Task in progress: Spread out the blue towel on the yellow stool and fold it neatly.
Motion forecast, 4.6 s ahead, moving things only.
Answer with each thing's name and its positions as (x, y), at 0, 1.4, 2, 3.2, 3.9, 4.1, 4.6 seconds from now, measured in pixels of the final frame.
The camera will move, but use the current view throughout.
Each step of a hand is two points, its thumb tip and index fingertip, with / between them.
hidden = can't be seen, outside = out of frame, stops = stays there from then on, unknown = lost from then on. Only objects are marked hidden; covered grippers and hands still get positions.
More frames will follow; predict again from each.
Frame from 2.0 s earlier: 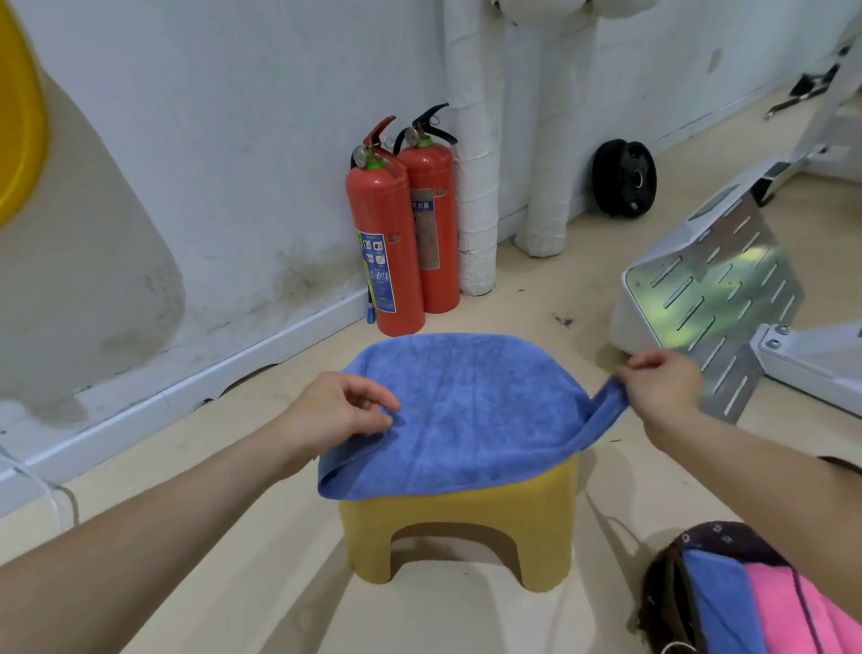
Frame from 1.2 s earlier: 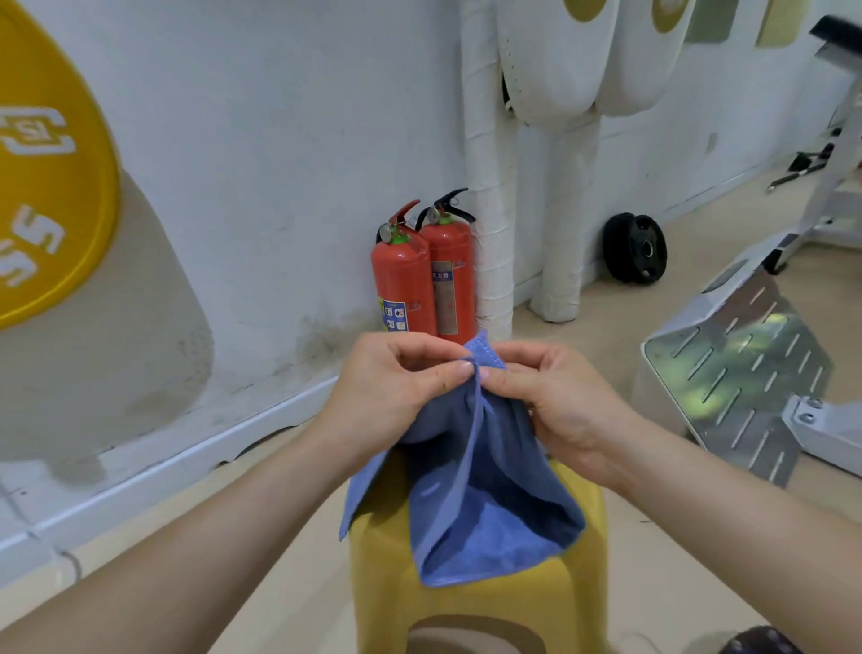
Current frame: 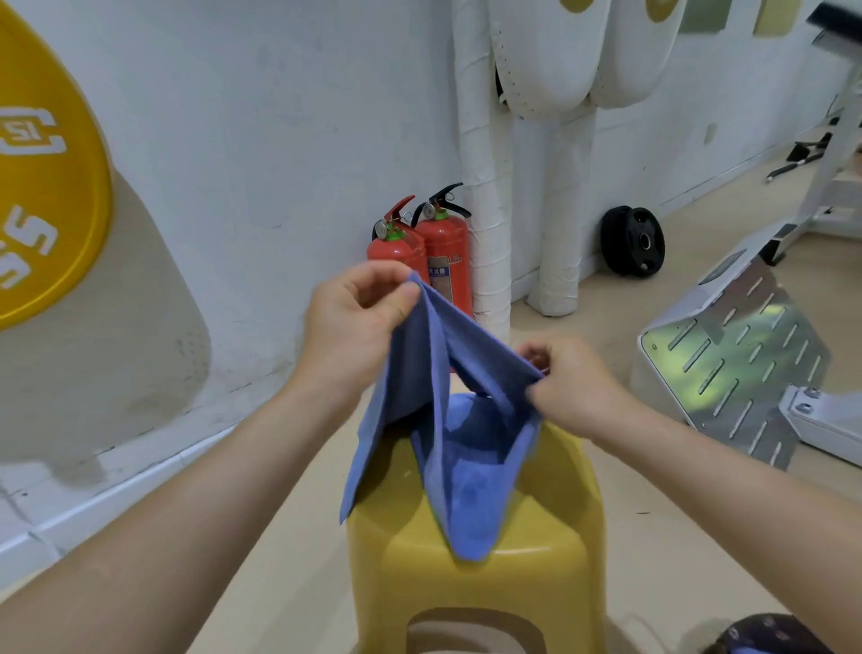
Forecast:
blue towel: (451, 411) (470, 410) (469, 461) (464, 502) (472, 510) (489, 478) (487, 443)
left hand: (414, 287)/(422, 278) (317, 268)/(315, 267) (343, 477)/(343, 475) (326, 573)/(328, 569) (312, 616)/(347, 598) (324, 544)/(380, 541) (493, 369)/(500, 356)
right hand: (540, 393)/(506, 381) (625, 270)/(601, 254) (632, 484)/(612, 493) (622, 587)/(609, 571) (615, 609)/(615, 560) (646, 487)/(649, 459) (489, 363)/(484, 321)

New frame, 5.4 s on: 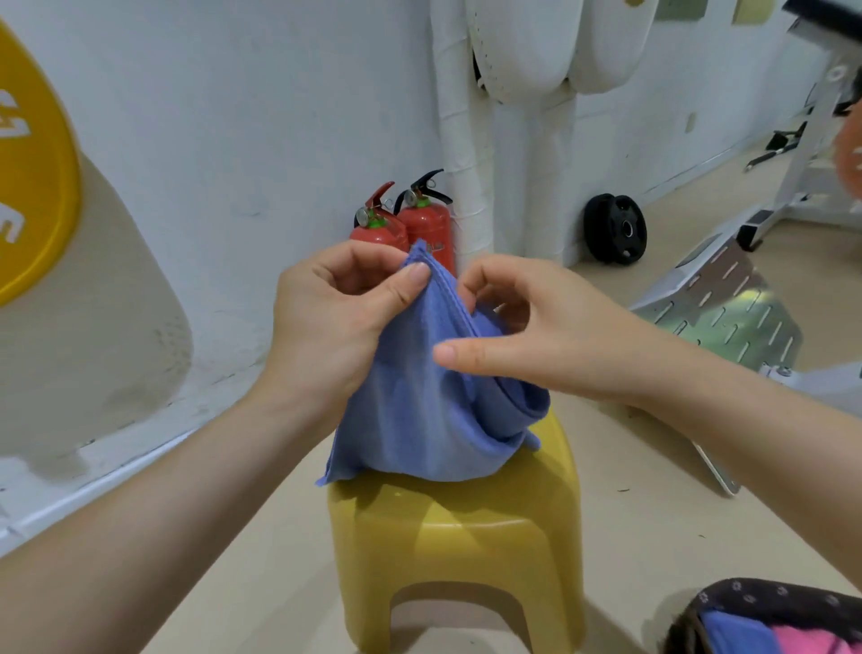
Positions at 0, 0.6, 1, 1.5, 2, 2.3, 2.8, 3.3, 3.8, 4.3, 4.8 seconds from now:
blue towel: (428, 398) (470, 381) (495, 398) (456, 433) (465, 444) (444, 442) (449, 446) (447, 445) (446, 444) (456, 425) (455, 434)
left hand: (427, 267)/(419, 267) (425, 215)/(420, 221) (462, 405)/(502, 311) (336, 461)/(354, 439) (362, 421)/(374, 417) (336, 418)/(336, 405) (387, 437)/(374, 400) (350, 435)/(342, 442) (348, 442)/(356, 438) (362, 405)/(398, 367) (436, 360)/(426, 359)
right hand: (432, 353)/(461, 330) (464, 281)/(456, 244) (409, 248)/(392, 267) (548, 353)/(532, 358) (564, 391)/(568, 402) (548, 388)/(549, 370) (494, 423)/(511, 380) (529, 419)/(550, 430) (538, 420)/(548, 434) (522, 376)/(515, 377) (426, 372)/(428, 359)

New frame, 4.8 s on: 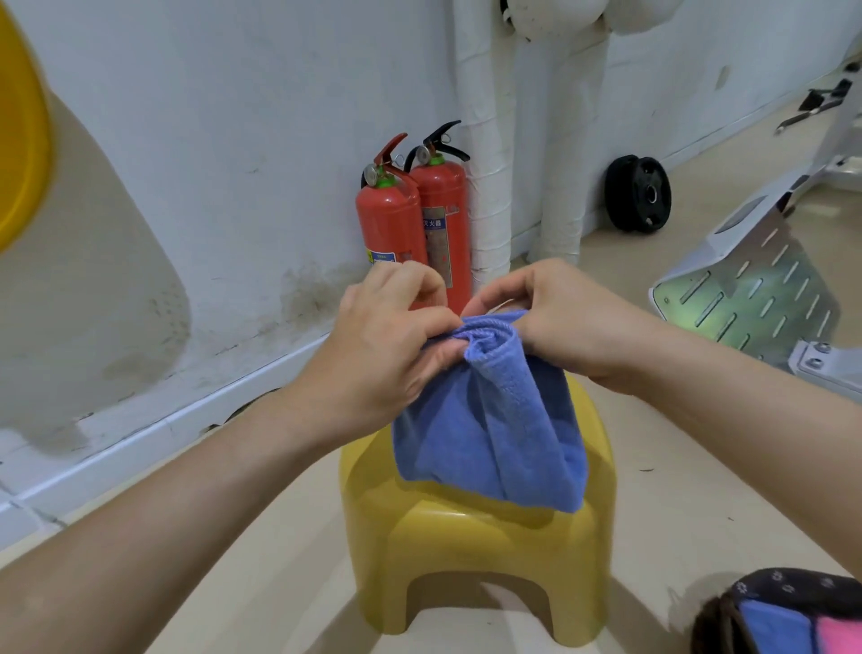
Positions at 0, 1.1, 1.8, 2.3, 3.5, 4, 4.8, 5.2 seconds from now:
blue towel: (489, 418) (452, 434) (471, 433) (467, 411) (472, 405) (467, 414) (459, 415) (465, 408)
left hand: (468, 333)/(453, 331) (447, 368)/(416, 382) (459, 400)/(420, 399) (455, 469)/(437, 467) (460, 454)/(487, 413) (453, 496)/(454, 469) (431, 397)/(429, 408) (438, 377)/(430, 380)
right hand: (456, 347)/(458, 331) (467, 381)/(470, 330) (518, 365)/(478, 348) (535, 454)/(519, 447) (502, 440)/(496, 389) (513, 466)/(518, 469) (470, 393)/(488, 392) (473, 391)/(485, 365)

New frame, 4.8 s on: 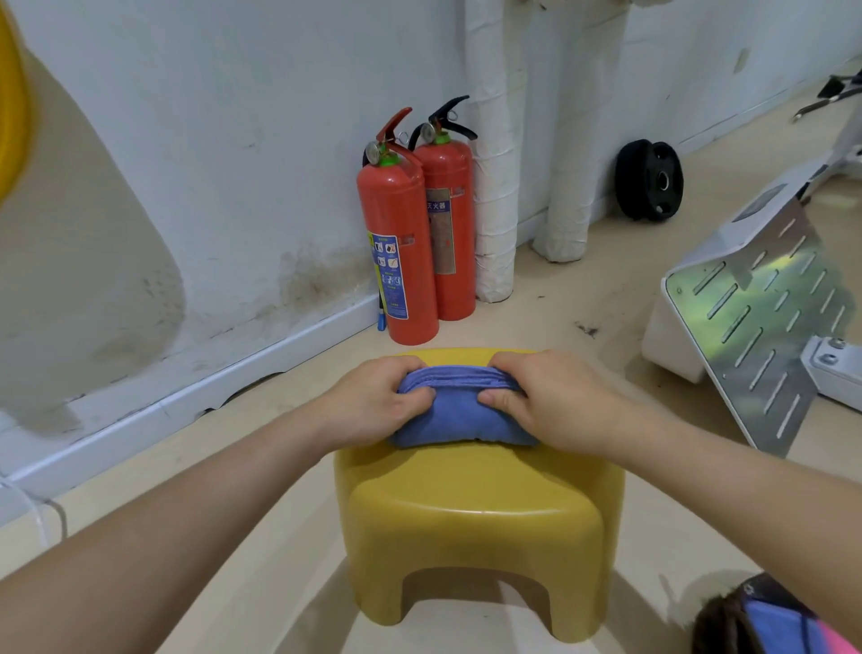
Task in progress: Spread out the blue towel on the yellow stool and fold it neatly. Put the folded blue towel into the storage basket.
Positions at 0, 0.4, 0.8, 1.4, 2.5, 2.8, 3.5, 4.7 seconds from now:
blue towel: (461, 407) (467, 400) (465, 407) (613, 393) outside outside outside outside
left hand: (432, 387)/(430, 399) (439, 367)/(431, 369) (445, 377)/(432, 376) (569, 320)/(571, 311) outside (860, 644)/(812, 607) outside outside
right hand: (473, 384)/(492, 383) (476, 382)/(489, 354) (475, 397)/(496, 392) (652, 400)/(641, 392) outside outside outside unknown

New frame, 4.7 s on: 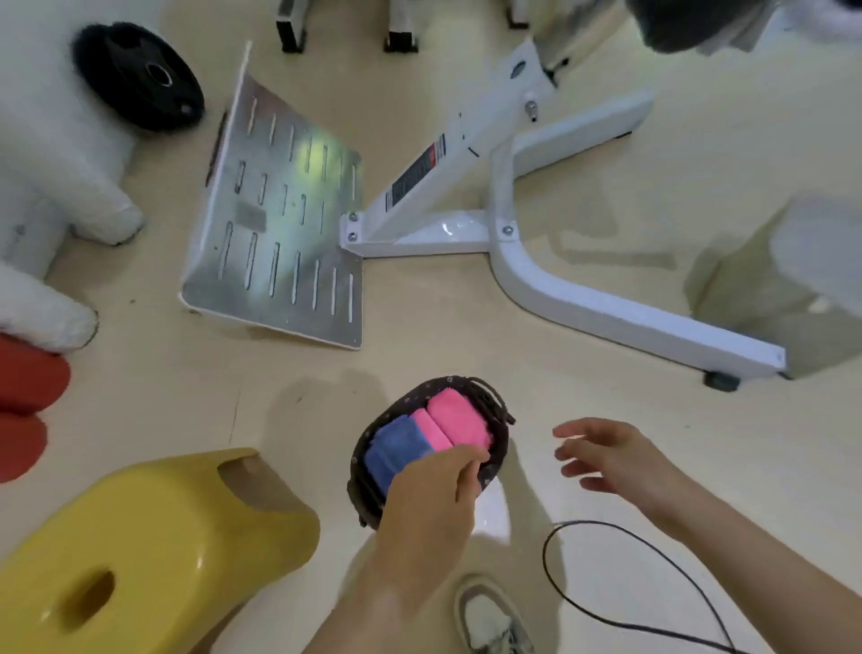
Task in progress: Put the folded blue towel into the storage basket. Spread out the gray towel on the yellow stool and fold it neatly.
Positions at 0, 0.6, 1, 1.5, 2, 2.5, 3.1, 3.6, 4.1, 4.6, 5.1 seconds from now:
right hand: (570, 447)/(553, 437) outside outside outside outside outside unknown

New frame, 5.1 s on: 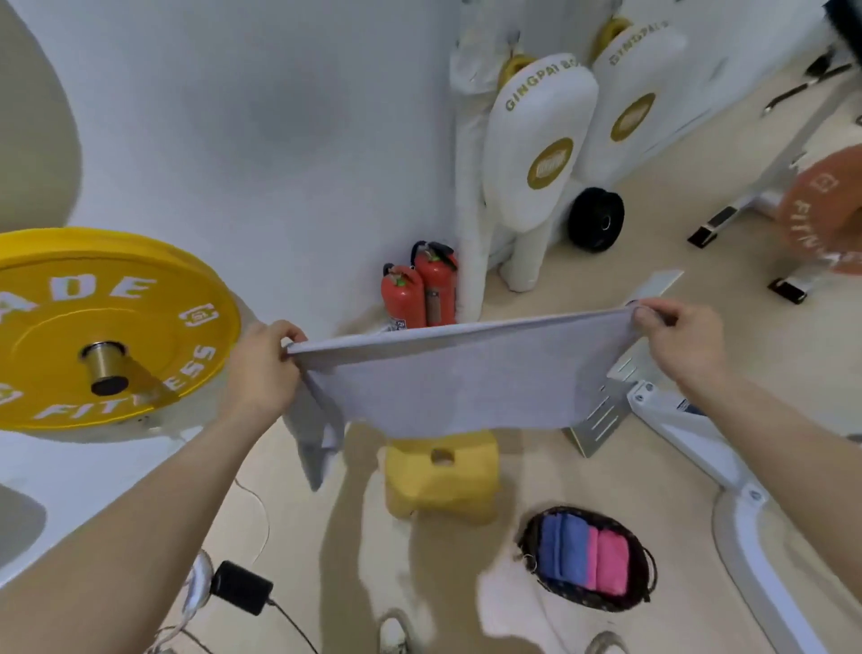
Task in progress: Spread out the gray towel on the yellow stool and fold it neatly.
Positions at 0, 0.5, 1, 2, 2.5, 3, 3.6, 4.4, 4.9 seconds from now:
gray towel: (455, 380) (442, 413) (445, 459) (444, 455) (441, 477) (440, 489) (438, 491) (431, 439) (442, 446)
left hand: (278, 362)/(303, 345) (335, 451)/(349, 442) (376, 484)/(380, 495) (383, 498)/(387, 494) (407, 459)/(406, 439) (434, 467)/(441, 456) (437, 466)/(438, 465) (410, 432)/(411, 443) (366, 432)/(367, 441)
right hand: (641, 310)/(630, 309) (577, 448)/(569, 448) (516, 470)/(519, 480) (510, 479)/(515, 479) (468, 452)/(470, 441) (443, 462)/(442, 461) (438, 466)/(436, 467) (489, 454)/(480, 448) (538, 432)/(544, 448)

